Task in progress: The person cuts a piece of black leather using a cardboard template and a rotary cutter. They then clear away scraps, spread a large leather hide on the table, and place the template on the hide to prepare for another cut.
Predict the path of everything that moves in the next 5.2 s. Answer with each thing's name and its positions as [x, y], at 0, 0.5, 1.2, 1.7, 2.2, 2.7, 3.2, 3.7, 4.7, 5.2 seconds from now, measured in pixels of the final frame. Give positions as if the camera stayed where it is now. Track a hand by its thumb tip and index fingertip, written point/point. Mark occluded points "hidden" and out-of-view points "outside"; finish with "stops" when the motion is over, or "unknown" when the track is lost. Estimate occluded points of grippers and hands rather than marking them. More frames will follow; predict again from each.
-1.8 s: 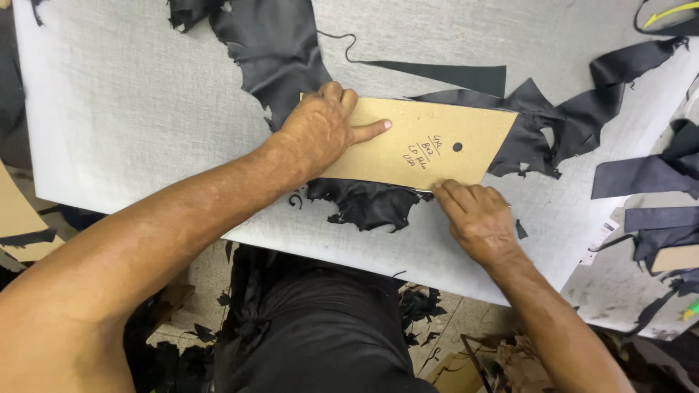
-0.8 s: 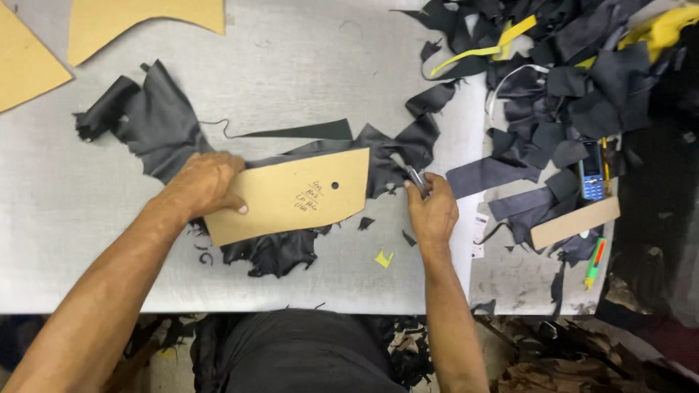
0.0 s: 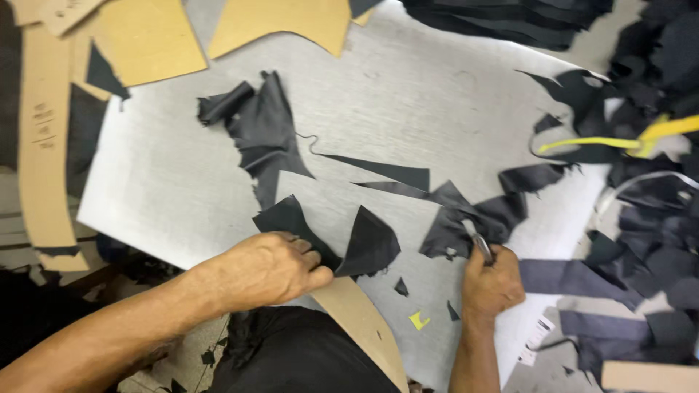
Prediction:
cardboard template with a hole: [360, 325] [439, 125] [419, 97] stops
metal cutting knife: [478, 242] [494, 247] [391, 265] [391, 274] [391, 282] outside [537, 340] outside [657, 294] outside
cut black leather panel: [341, 246] [396, 43] [409, 49] stops
wide pointed black leather offcut: [260, 129] [260, 129] [263, 130] [275, 133] [233, 136] [305, 199] hidden hidden hidden hidden
twisted black leather offcut: [486, 213] [486, 213] [406, 234] hidden hidden hidden hidden hidden hidden hidden
left hand: [300, 273]/[304, 269] [319, 76]/[352, 48] [247, 134]/[227, 115] [247, 114]/[225, 101] [169, 118]/[156, 114] [323, 287]/[342, 266] [419, 194]/[419, 186] [401, 197]/[400, 189] [392, 199]/[393, 195] [397, 196]/[397, 193]
right hand: [479, 241]/[491, 252] [486, 241]/[497, 253] [396, 271]/[399, 267] outside [379, 282]/[403, 288] outside [539, 347]/[543, 336] outside outside/[688, 286] outside

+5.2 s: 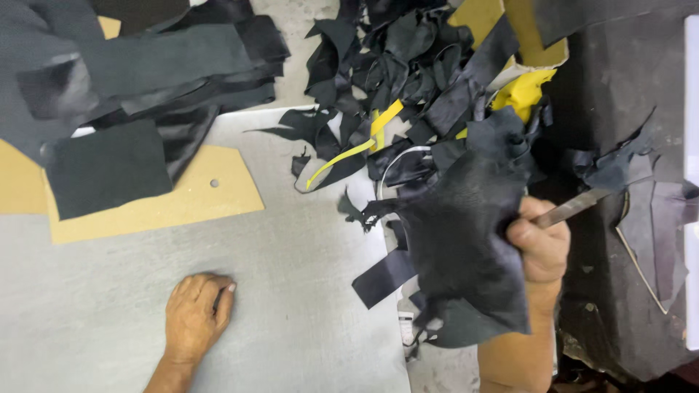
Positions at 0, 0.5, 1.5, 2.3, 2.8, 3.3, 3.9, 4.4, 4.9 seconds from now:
metal cutting knife: [568, 210] [449, 215] outside [443, 166] [414, 117] [509, 142] [446, 203] [392, 257] [411, 309]
broad black leather scrap: [464, 240] [384, 238] [378, 237] [378, 237] [371, 167] [392, 81] stops
dark leather scrap: hidden hidden outside [414, 51] [414, 51] hidden hidden hidden hidden
long ragged black leather scrap: hidden hidden hidden [504, 146] [504, 146] [498, 158] [521, 179] [326, 234] [298, 244]
left hand: [229, 287]/[226, 285] [229, 286]/[226, 286] [234, 297]/[231, 295] [229, 293]/[225, 292] [222, 288]/[218, 288] [223, 290]/[219, 290] [223, 284]/[220, 285] [261, 285]/[235, 259] [176, 271]/[170, 277]
right hand: [501, 231]/[489, 214] [433, 230]/[434, 220] outside [435, 182]/[450, 172] [412, 126]/[430, 132] [506, 151]/[517, 141] [505, 214]/[516, 197] [383, 265]/[388, 247] [406, 310]/[408, 301]

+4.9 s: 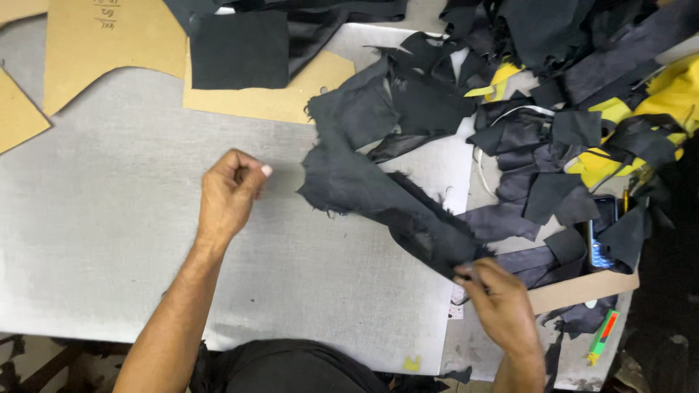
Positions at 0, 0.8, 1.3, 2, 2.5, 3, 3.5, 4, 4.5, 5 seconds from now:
metal cutting knife: [472, 275] [478, 325] [467, 160] [425, 156] [402, 154] hidden hidden hidden hidden hidden
long ragged black leather scrap: [377, 180] [394, 257] [378, 195] outside hidden hidden hidden hidden hidden hidden
large black leather hide: hidden hidden hidden hidden hidden outside outside outside outside [176, 360]
left hand: [268, 169]/[262, 173] [303, 262]/[291, 261] [310, 200]/[310, 194] [313, 179]/[304, 148] [335, 177]/[321, 145] [300, 219]/[272, 178] outside outside outside outside
right hand: [466, 274]/[471, 267] [465, 326]/[471, 321] [430, 165]/[466, 150] [526, 27]/outside [421, 142]/[433, 138] [326, 175]/[344, 134] [161, 382]/[141, 370] [125, 375]/[111, 370] outside [153, 356]/[146, 353]

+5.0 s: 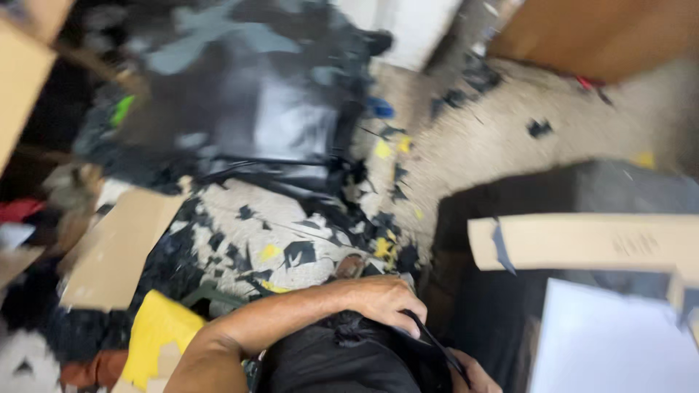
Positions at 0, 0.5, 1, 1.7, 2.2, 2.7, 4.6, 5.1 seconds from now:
large black leather hide: [421, 355] outside outside [550, 389] outside outside outside outside
left hand: [411, 335]/[413, 326] [504, 369]/[511, 377] outside outside outside outside outside [547, 311]/[555, 304]
right hand: [446, 360]/[448, 350] outside outside outside outside outside unknown

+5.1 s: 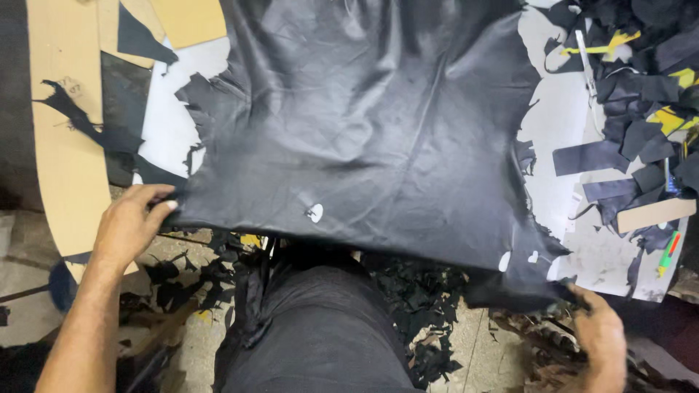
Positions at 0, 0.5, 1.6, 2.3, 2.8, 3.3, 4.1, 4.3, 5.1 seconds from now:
large black leather hide: [366, 136] [360, 137] [354, 142] [356, 146] [356, 146] [356, 146] [349, 159] [349, 157] [364, 201]
left hand: [173, 201]/[170, 187] [195, 184]/[165, 184] [326, 255]/[317, 219] [370, 64]/[369, 15] [367, 65]/[365, 18] [356, 68]/[354, 25] [205, 125]/[184, 100] [206, 118]/[191, 106] [290, 182]/[280, 166]
right hand: [581, 309]/[578, 281] [525, 249]/[540, 250] [397, 270]/[403, 244] [417, 94]/[438, 52] [376, 127]/[409, 94] [473, 273]/[513, 275] [439, 313]/[439, 304] [460, 304]/[454, 296] [514, 277]/[541, 273]

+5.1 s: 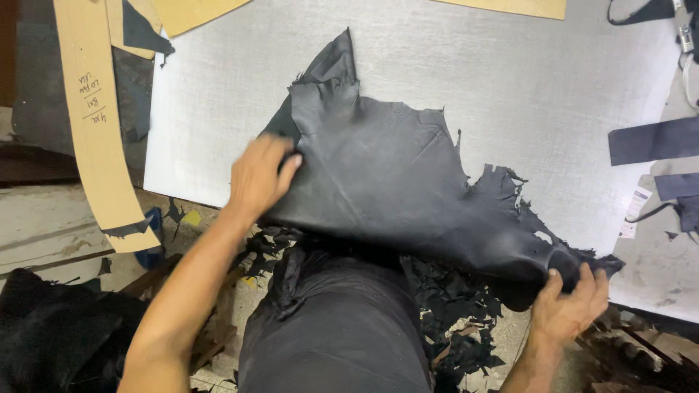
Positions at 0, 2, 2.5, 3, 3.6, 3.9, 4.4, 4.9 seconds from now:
large black leather hide: [388, 180] [394, 198] [401, 138] [383, 132] [405, 134] [379, 141] [372, 123] [444, 184]
left hand: [299, 161]/[288, 143] [343, 123]/[332, 109] [235, 59]/[214, 42] [219, 37]/[227, 25] [213, 130]/[197, 122] [229, 148]/[213, 148] [236, 141]/[230, 132] [321, 169]/[332, 136]
right hand: [556, 275]/[593, 273] [570, 244]/[585, 246] [599, 58]/[614, 58] outside [559, 109]/[588, 110] [500, 266]/[517, 281] [484, 259]/[490, 270] [339, 200]/[371, 174]

